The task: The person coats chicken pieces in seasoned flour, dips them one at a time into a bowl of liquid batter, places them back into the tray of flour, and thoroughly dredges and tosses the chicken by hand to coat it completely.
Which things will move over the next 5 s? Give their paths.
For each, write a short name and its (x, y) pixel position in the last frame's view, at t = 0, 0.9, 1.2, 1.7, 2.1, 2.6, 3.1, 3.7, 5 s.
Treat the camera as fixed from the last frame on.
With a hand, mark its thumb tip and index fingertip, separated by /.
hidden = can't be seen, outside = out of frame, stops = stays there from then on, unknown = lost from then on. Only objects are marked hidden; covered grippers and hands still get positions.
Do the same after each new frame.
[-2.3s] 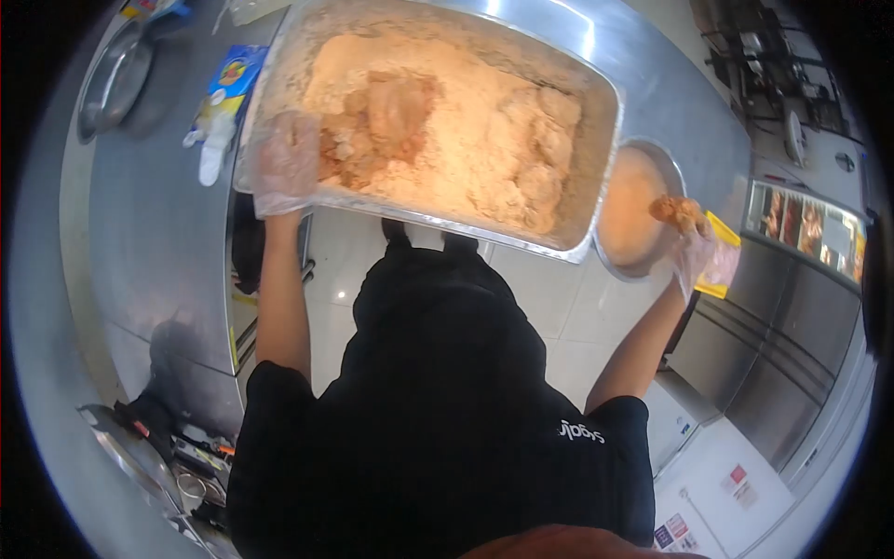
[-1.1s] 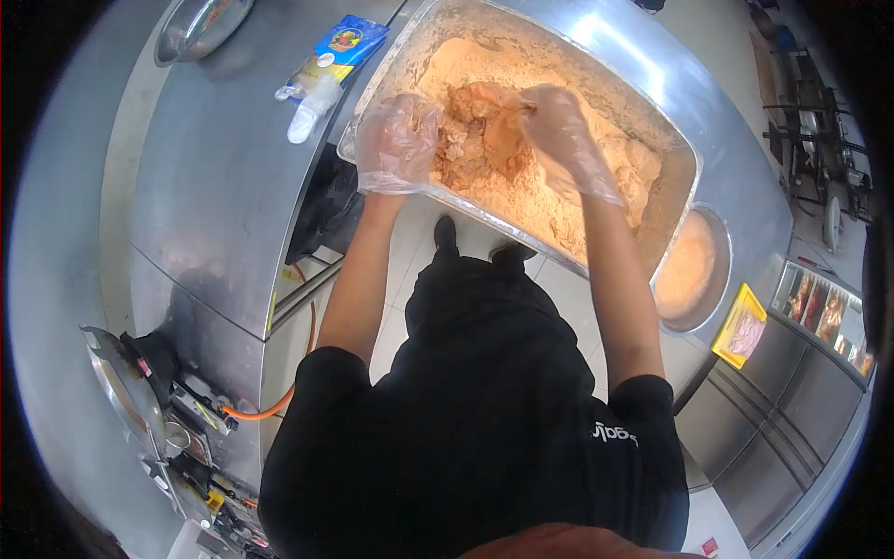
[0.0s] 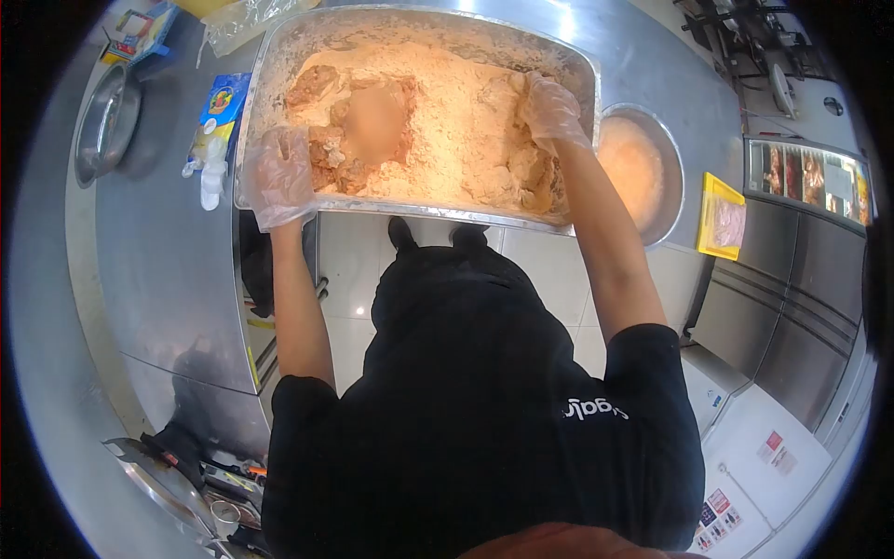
coated chicken piece: (535, 112) (624, 164) (631, 174) (659, 179) (644, 173) (662, 178) (661, 173) (694, 183) (414, 151)
right hand: (536, 110)/(537, 98) (632, 168)/(630, 157) (632, 172)/(629, 161) (670, 174)/(671, 161) (652, 176)/(657, 161) (671, 180)/(681, 169) (675, 174)/(684, 163) (707, 176)/(708, 168) (420, 102)/(403, 73)

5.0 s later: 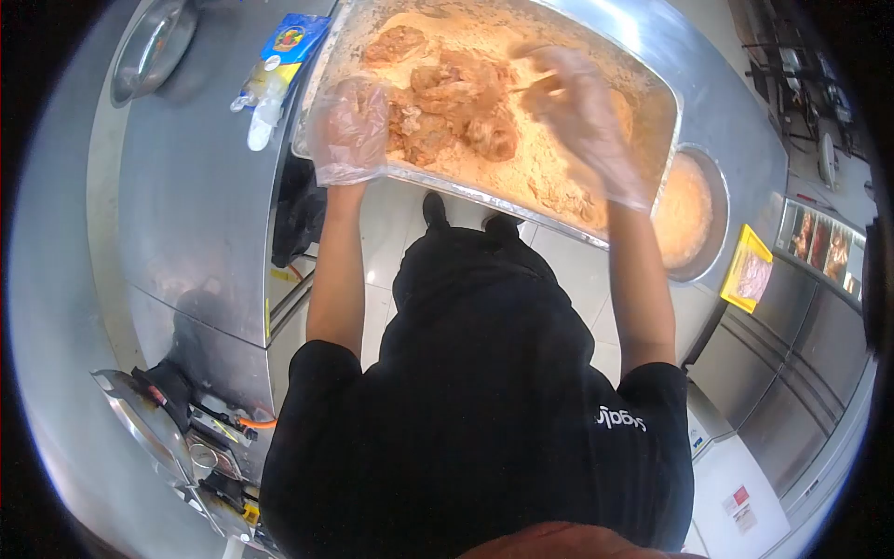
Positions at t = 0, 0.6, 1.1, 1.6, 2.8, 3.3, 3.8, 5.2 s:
coated chicken piece: hidden hidden (601, 123) (614, 123) (602, 115) (706, 212) (676, 235) (594, 95)
left hand: (382, 91)/(362, 83) (597, 109)/(593, 104) (592, 133)/(590, 124) (603, 116)/(603, 86) (579, 65)/(614, 99) (636, 112)/(629, 110) (626, 127)/(617, 118) (377, 101)/(358, 94)
right hand: (528, 95)/(518, 61) (660, 161)/(663, 139) (685, 182)/(686, 162) (658, 155)/(658, 134) (640, 150)/(638, 140) (730, 225)/(733, 213) (684, 238)/(681, 228) (629, 107)/(620, 95)

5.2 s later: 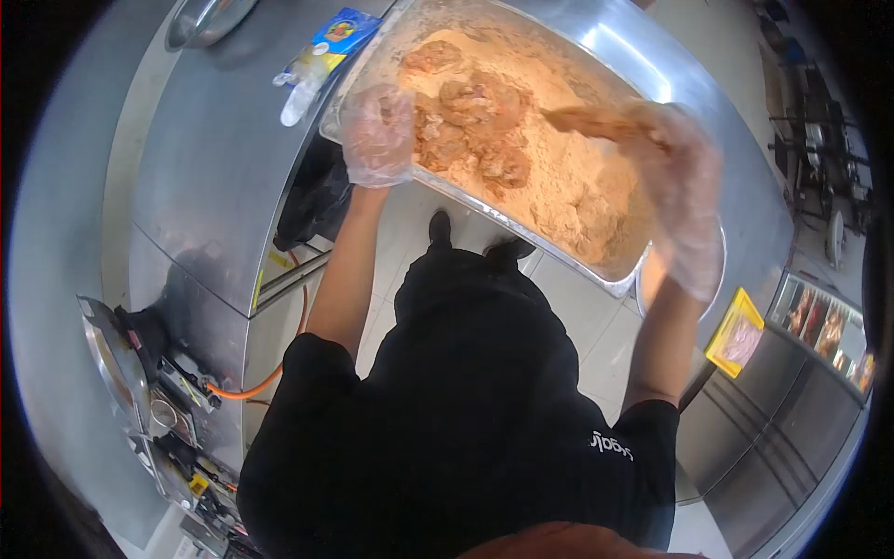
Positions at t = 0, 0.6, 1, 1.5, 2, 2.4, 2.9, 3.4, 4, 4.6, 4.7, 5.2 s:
coated chicken piece: (598, 123) (485, 140) (485, 140) (485, 140) hidden hidden hidden hidden hidden hidden hidden hidden
coated chicken piece: (587, 212) (587, 212) (587, 212) (579, 204) (615, 175) (650, 207) (668, 262) (674, 264) (702, 270) (580, 168) (535, 141) (535, 141)
coated chicken piece: hidden hidden hidden (572, 225) (572, 225) (572, 225) (574, 225) (593, 205) (619, 178) (536, 52) (516, 43) (632, 120)
left hand: (407, 100)/(391, 91) (410, 96)/(391, 88) (608, 150)/(598, 131) (587, 230)/(599, 200) (637, 199)/(636, 172) (617, 214)/(631, 185) (564, 218)/(575, 211) (577, 207)/(594, 189) (614, 196)/(618, 170) (547, 69)/(541, 44) (526, 58)/(516, 34) (630, 119)/(629, 112)
right hand: (625, 134)/(620, 122) (574, 178)/(572, 170) (709, 277)/(717, 266) (703, 295)/(709, 287) (670, 227)/(673, 212) (694, 238)/(691, 225) (681, 267)/(682, 269) (693, 270)/(691, 269) (723, 275)/(723, 269) (610, 161)/(607, 156) (573, 132)/(574, 124) (638, 157)/(636, 148)

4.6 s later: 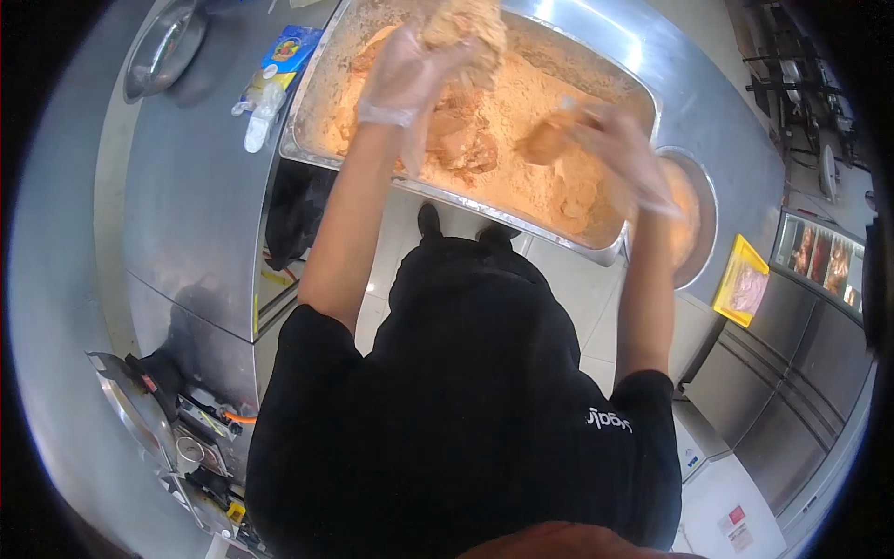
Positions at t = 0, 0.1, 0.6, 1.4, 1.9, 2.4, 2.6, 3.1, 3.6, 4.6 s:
coated chicken piece: (549, 138) (500, 120) (500, 120) (500, 120) (500, 120) hidden hidden hidden hidden hidden
coated chicken piece: (465, 31) (446, 26) (585, 79) (664, 229) (690, 231) (539, 113) (506, 110) hidden hidden hidden
heap of battered chicken pieces: (454, 133) (454, 133) (454, 133) (454, 133) (454, 133) (454, 133) (454, 133) (438, 116) (430, 111) (465, 114)
left hand: (478, 45)/(470, 21) (456, 39)/(445, 18) (581, 79)/(580, 72) (586, 136)/(581, 120) (510, 84)/(508, 67) (342, 48)/(341, 36) (357, 42)/(354, 32) (446, 26)/(432, 39) (390, 60)/(367, 61) (427, 88)/(409, 97)
right hand: (571, 127)/(568, 122) (529, 103)/(530, 95) (598, 117)/(597, 108) (658, 225)/(659, 225) (699, 237)/(697, 233) (579, 152)/(585, 138) (553, 148)/(556, 132) (497, 39)/(509, 60) (517, 75)/(527, 81) (544, 97)/(559, 113)

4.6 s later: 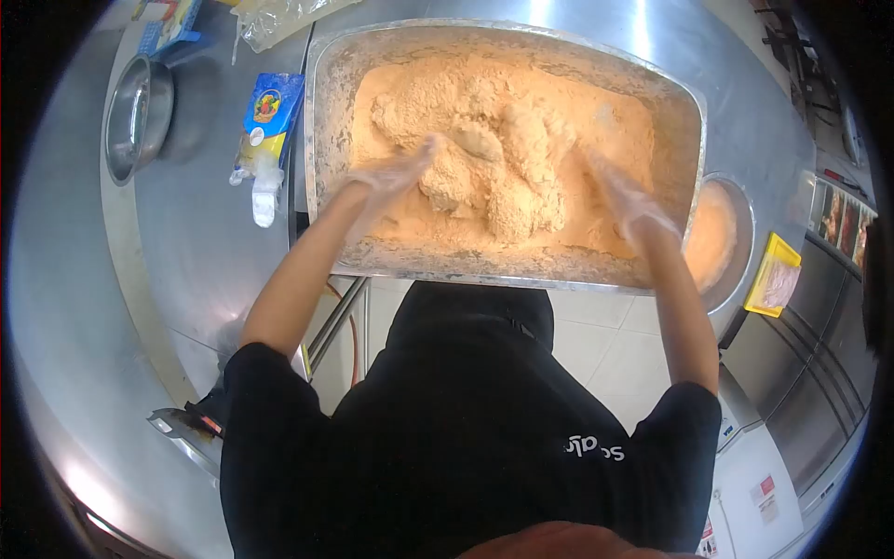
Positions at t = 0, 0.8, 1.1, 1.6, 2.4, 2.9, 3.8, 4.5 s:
heap of battered chicken pieces: (489, 168) (490, 159) (496, 153) (500, 189) (506, 147) (496, 189) (498, 165) (508, 187)
left hand: (441, 153)/(421, 149) (424, 76)/(404, 81) (472, 75)/(456, 84) (472, 170)/(461, 167) (474, 65)/(460, 63) (484, 183)/(482, 144) (494, 72)/(475, 79) (518, 182)/(522, 143)
right hand: (580, 156)/(593, 152) (593, 85)/(609, 103) (535, 92)/(532, 91) (581, 202)/(584, 183) (542, 81)/(547, 84) (497, 214)/(515, 161) (545, 111)/(540, 127) (514, 221)/(528, 191)

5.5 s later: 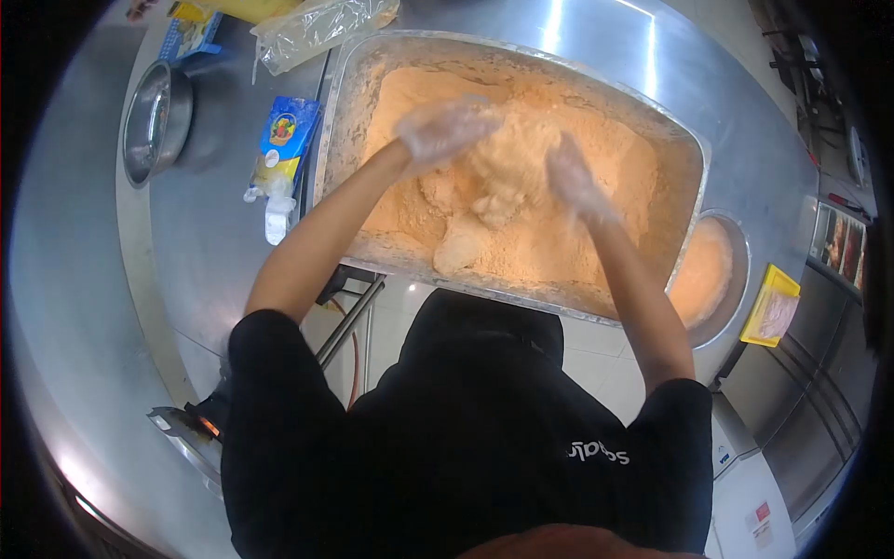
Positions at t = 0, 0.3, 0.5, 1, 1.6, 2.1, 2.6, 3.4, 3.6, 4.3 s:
heap of battered chicken pieces: (500, 170) (469, 199) (473, 168) (491, 184) (507, 158) (495, 171) (521, 171) (499, 156) (503, 199) (505, 185)
left hand: (504, 129)/(483, 118) (458, 221)/(478, 174) (475, 160)/(489, 133) (445, 207)/(421, 178) (496, 206)/(488, 183) (473, 190)/(464, 185) (498, 223)/(491, 193) (505, 128)/(493, 113) (511, 214)/(500, 160) (451, 119)/(416, 108)
right hand: (534, 144)/(538, 141) (478, 208)/(493, 173) (485, 159)/(503, 138) (573, 174)/(593, 164) (545, 183)/(561, 177) (552, 206)/(560, 191) (554, 189)/(549, 167) (514, 146)/(527, 123) (509, 221)/(514, 178) (578, 143)/(584, 141)

